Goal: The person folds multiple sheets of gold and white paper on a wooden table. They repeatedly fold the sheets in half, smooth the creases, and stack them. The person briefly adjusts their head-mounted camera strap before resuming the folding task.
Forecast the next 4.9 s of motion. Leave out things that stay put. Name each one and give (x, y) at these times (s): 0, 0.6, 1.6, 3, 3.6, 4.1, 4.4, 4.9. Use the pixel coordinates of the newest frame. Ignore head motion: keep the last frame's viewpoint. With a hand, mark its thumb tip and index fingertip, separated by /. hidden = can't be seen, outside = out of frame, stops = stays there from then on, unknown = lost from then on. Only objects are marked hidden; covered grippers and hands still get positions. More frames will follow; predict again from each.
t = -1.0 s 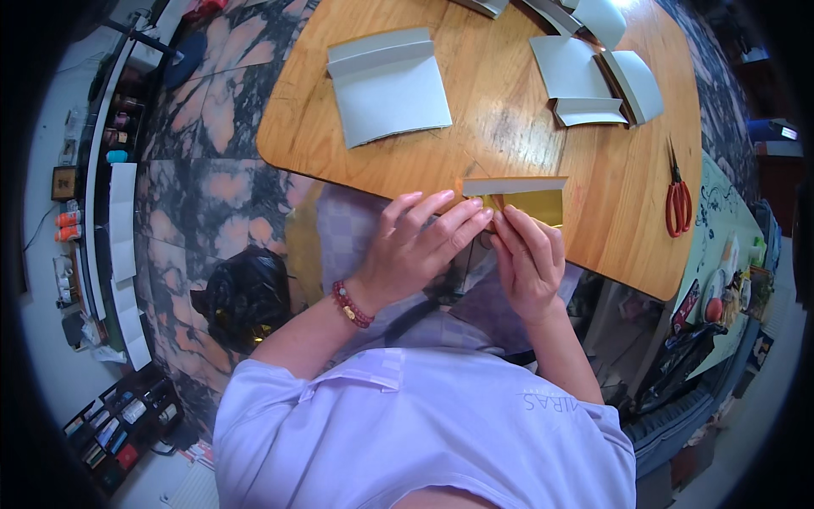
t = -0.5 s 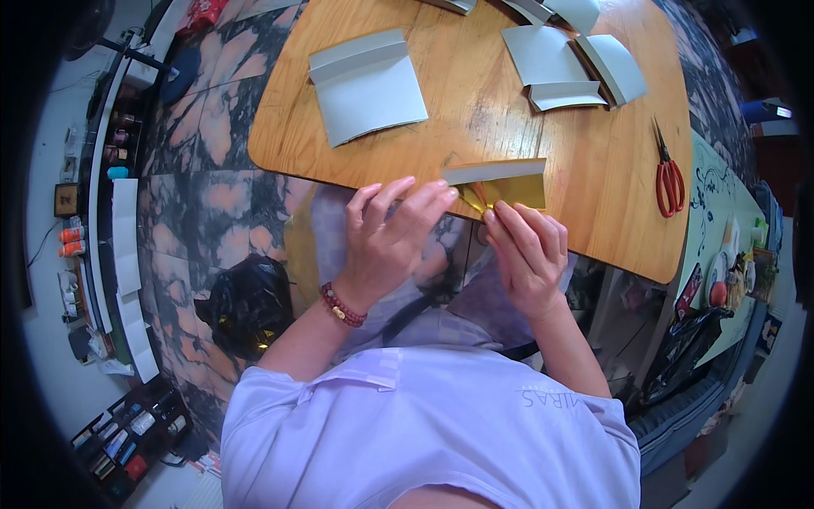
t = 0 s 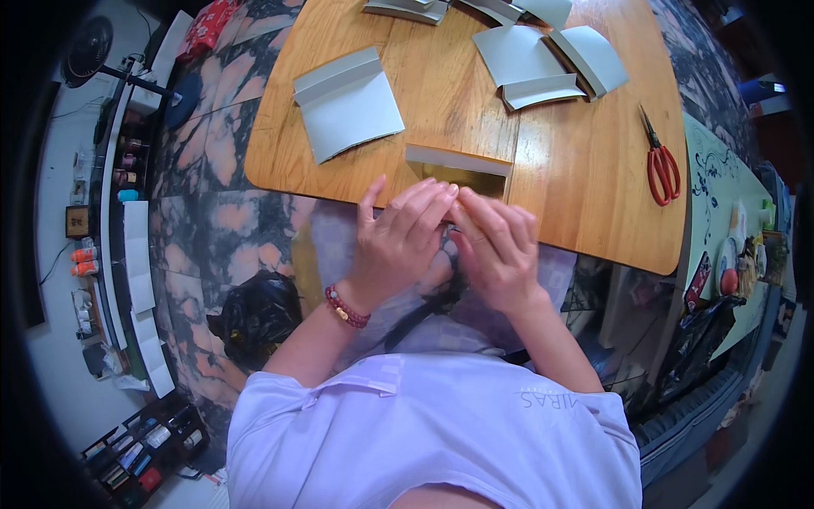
gold and white foil paper sheet: (459, 174) (462, 191) (460, 187) (460, 182) (462, 195) (462, 180) (465, 180) (475, 180)
left hand: (440, 226)/(451, 193) (448, 228)/(447, 220) (456, 209)/(440, 208) (438, 215)/(441, 172) (439, 203)/(443, 186) (434, 173)/(440, 159) (430, 176)/(443, 157) (461, 238)/(485, 189)
right hand: (459, 237)/(457, 205) (483, 230)/(494, 223) (481, 210)/(505, 218) (459, 227)/(464, 194) (479, 213)/(484, 200) (488, 190)/(501, 182) (498, 195)/(510, 188) (484, 231)/(492, 195)

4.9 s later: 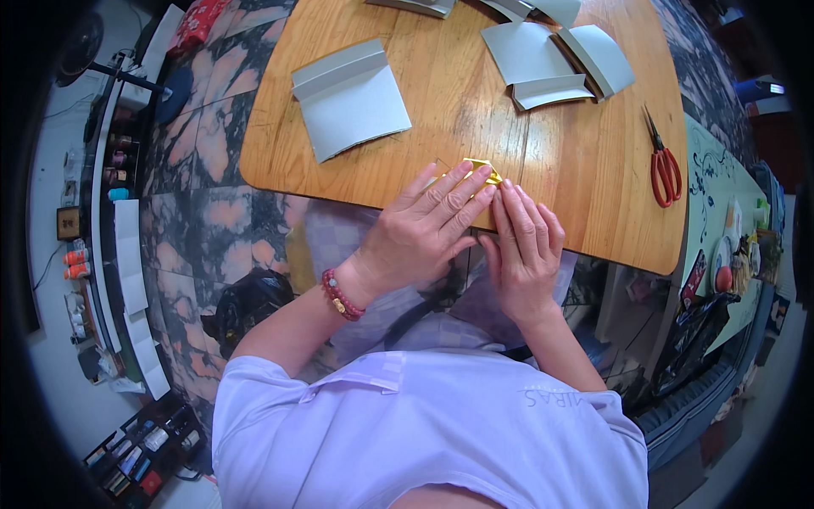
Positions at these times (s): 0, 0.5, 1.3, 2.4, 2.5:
gold and white foil paper sheet: (481, 178) (472, 188) (465, 305) (462, 225) (461, 223)
left hand: (466, 237)/(491, 188) (434, 227)/(442, 191) (405, 304)/(427, 281) (421, 234)/(421, 234) (418, 234)/(420, 233)
right hand: (489, 231)/(498, 194) (491, 231)/(495, 199) (519, 311)/(505, 285) (500, 227)/(498, 223) (500, 228)/(496, 222)

